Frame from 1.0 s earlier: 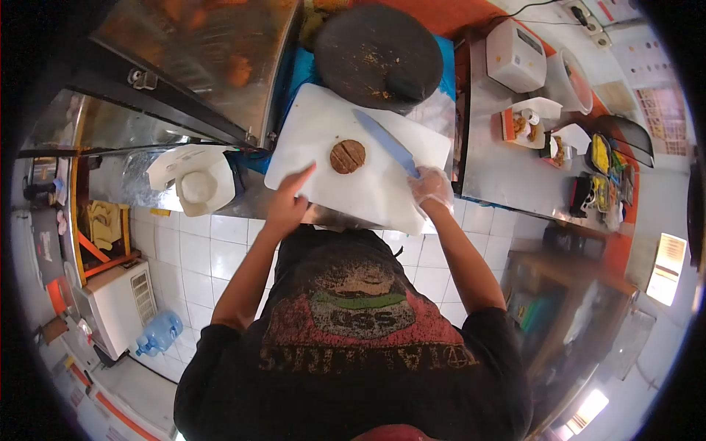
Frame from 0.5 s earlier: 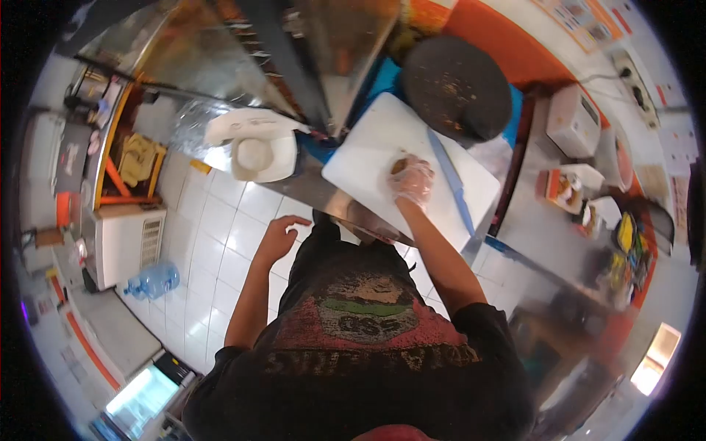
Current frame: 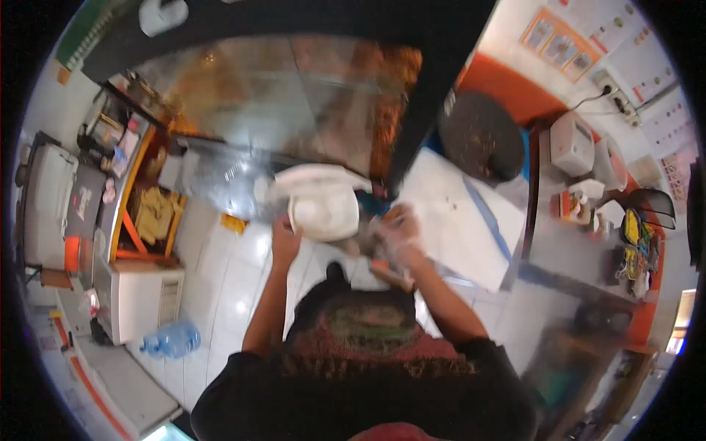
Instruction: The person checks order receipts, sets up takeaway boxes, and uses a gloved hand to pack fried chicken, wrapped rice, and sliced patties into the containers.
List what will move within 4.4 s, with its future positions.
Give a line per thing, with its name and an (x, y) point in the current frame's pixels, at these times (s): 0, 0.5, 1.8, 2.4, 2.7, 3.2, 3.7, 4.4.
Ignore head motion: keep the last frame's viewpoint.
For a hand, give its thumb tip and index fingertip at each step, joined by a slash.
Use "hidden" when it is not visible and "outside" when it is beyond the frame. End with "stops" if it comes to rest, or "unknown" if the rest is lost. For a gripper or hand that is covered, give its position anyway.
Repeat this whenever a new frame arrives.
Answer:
sliced brown patty: (395, 220) (330, 211) (469, 303) (583, 321) (599, 278) (621, 266) hidden hidden
white takeaway box with wrapped rice: (323, 205) (317, 205) (451, 285) (579, 298) (595, 263) (613, 255) stops
white order receipt: hidden outside (504, 297) (584, 311) (600, 273) (623, 263) hidden hidden
left hand: (299, 230)/(291, 220) (296, 227)/(293, 228) (416, 296)/(429, 282) (562, 304)/(564, 299) (585, 270)/(583, 265) (570, 323)/(571, 319) (411, 395)/(404, 393) (265, 351)/(261, 344)
right hand: (383, 219)/(393, 212) (293, 140)/(307, 117) (521, 314)/(517, 305) (601, 334)/(604, 332) (578, 348)/(576, 346) (581, 327)/(578, 322) (552, 308)/(546, 299) (317, 323)/(318, 316)

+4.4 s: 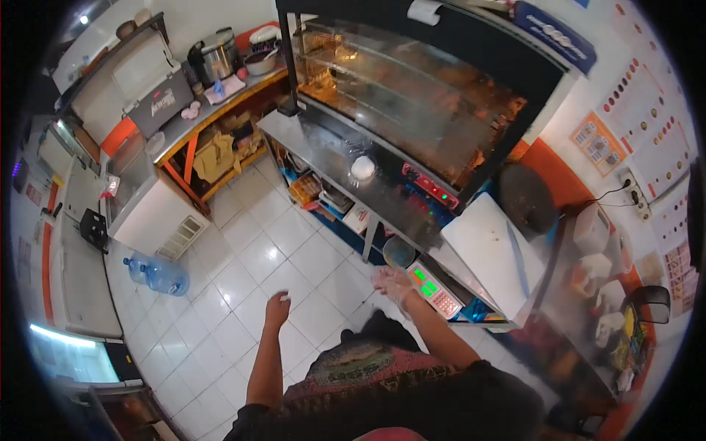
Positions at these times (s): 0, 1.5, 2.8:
flat folded takeaway box: hidden (100, 54) (182, 45)
left hand: (289, 300)/(287, 293) (115, 43)/(115, 40) (153, 50)/(152, 46)
right hand: (373, 278)/(373, 275) (207, 104)/(210, 108) (249, 85)/(249, 86)

